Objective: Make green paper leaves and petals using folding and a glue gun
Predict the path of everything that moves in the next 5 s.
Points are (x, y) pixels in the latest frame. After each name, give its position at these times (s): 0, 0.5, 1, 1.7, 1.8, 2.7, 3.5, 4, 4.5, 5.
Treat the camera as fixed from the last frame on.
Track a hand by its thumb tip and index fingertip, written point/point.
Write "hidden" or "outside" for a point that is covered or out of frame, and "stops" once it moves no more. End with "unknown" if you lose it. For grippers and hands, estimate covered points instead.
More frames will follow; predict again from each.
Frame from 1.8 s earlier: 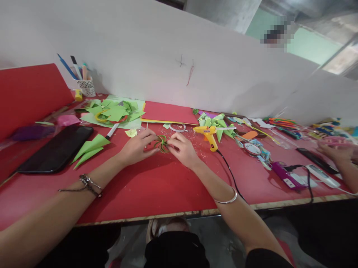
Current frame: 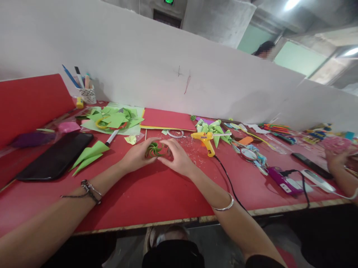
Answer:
right hand: (160, 158)/(159, 143) (163, 154)/(160, 154) (160, 157)/(157, 155) (162, 155)/(158, 151) (162, 156)/(159, 152) (161, 158)/(158, 146) (165, 152)/(160, 147) (162, 156)/(157, 146) (160, 160)/(157, 151) (166, 154)/(164, 147)

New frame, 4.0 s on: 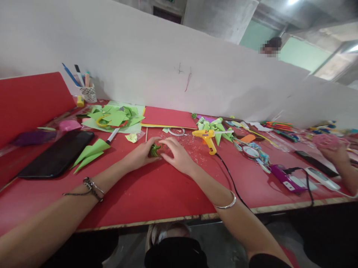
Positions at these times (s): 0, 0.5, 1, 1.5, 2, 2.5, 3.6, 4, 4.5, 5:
curled green paper leaf cluster: (154, 150) (158, 152) (158, 151) (161, 149) (161, 148) (161, 149) (163, 148) (161, 152) (161, 150) (163, 153)
left hand: (160, 157)/(161, 141) (158, 157)/(164, 142) (161, 160)/(162, 144) (160, 154)/(159, 137) (156, 146)/(157, 146) (159, 149)/(157, 150) (159, 149)/(159, 147) (162, 165)/(163, 140) (160, 157)/(163, 141) (157, 158)/(163, 141)
right hand: (163, 154)/(157, 144) (161, 158)/(158, 149) (167, 152)/(165, 145) (168, 149)/(165, 152) (166, 150)/(163, 150) (166, 150)/(163, 152) (167, 149)/(165, 142) (168, 149)/(167, 150) (163, 158)/(160, 144) (160, 161)/(160, 144)

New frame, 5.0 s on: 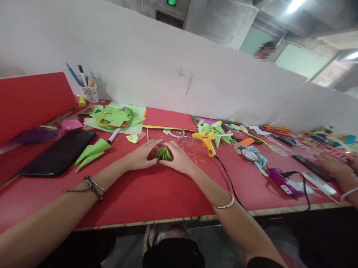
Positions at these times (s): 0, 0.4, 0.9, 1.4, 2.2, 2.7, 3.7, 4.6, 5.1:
green paper cone: (97, 148) (97, 148) (104, 145) (106, 140) (135, 149) (133, 145) (141, 147) stops
yellow hot glue gun: (206, 139) (206, 139) (206, 139) (206, 139) (204, 138) (203, 122) (178, 138) (176, 138) (175, 139)
left hand: (158, 159)/(164, 142) (155, 151)/(159, 140) (111, 149)/(103, 132) (112, 142)/(104, 146) (144, 157)/(135, 162) (138, 149)/(132, 154) (139, 149)/(137, 151) (137, 148)/(134, 152) (136, 149)/(135, 151)
right hand: (160, 162)/(160, 145) (160, 159)/(161, 145) (168, 149)/(168, 145) (179, 142)/(180, 147) (206, 148)/(208, 145) (204, 133)/(206, 125) (177, 146)/(180, 147) (181, 147)/(182, 147) (180, 147)/(179, 144)

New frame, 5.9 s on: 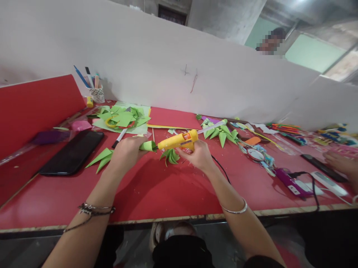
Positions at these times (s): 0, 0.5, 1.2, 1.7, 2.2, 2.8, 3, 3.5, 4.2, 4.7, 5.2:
green paper cone: (147, 147) (151, 145) (152, 145) (152, 144) (151, 141) (150, 141) (151, 141) (151, 140) (155, 144) (156, 146) (158, 148)
left hand: (146, 148)/(144, 150) (150, 149)/(150, 150) (148, 149)/(148, 145) (146, 148)/(148, 141) (145, 145)/(145, 141) (147, 147)/(146, 140) (148, 147)/(146, 140) (149, 147)/(147, 139) (153, 150)/(154, 148) (156, 153)/(149, 154) (158, 155)/(149, 158)
right hand: (178, 149)/(183, 145) (181, 146)/(184, 141) (181, 145)/(186, 141) (186, 145)/(187, 142) (187, 146)/(185, 141) (188, 145)/(186, 139) (190, 144)/(188, 138) (184, 144)/(188, 139) (184, 143)/(189, 135) stops

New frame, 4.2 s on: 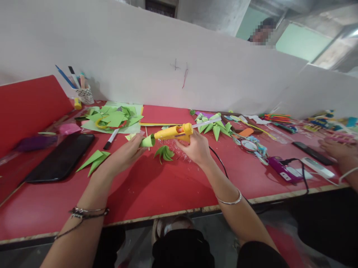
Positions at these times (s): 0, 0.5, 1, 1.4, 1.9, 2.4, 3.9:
yellow hot glue gun: (176, 132) (175, 134) (173, 135) (173, 135) (174, 134) (175, 134) (182, 128)
left hand: (146, 148)/(146, 146) (149, 152)/(142, 153) (151, 154)/(142, 157) (149, 152)/(143, 154) (148, 151)/(145, 154) (144, 149)/(146, 153) (142, 140)/(139, 147)

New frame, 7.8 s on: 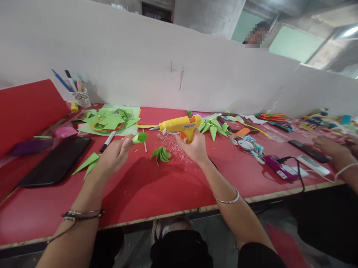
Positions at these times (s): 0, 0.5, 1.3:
green paper cone: (139, 138) (130, 137) (134, 143)
yellow hot glue gun: (182, 124) (179, 129) (169, 134)
left hand: (132, 140)/(130, 149) (127, 134)/(121, 145) (134, 145)/(126, 153)
right hand: (177, 136)/(184, 135) (174, 139)/(178, 135) (168, 142)/(172, 140)

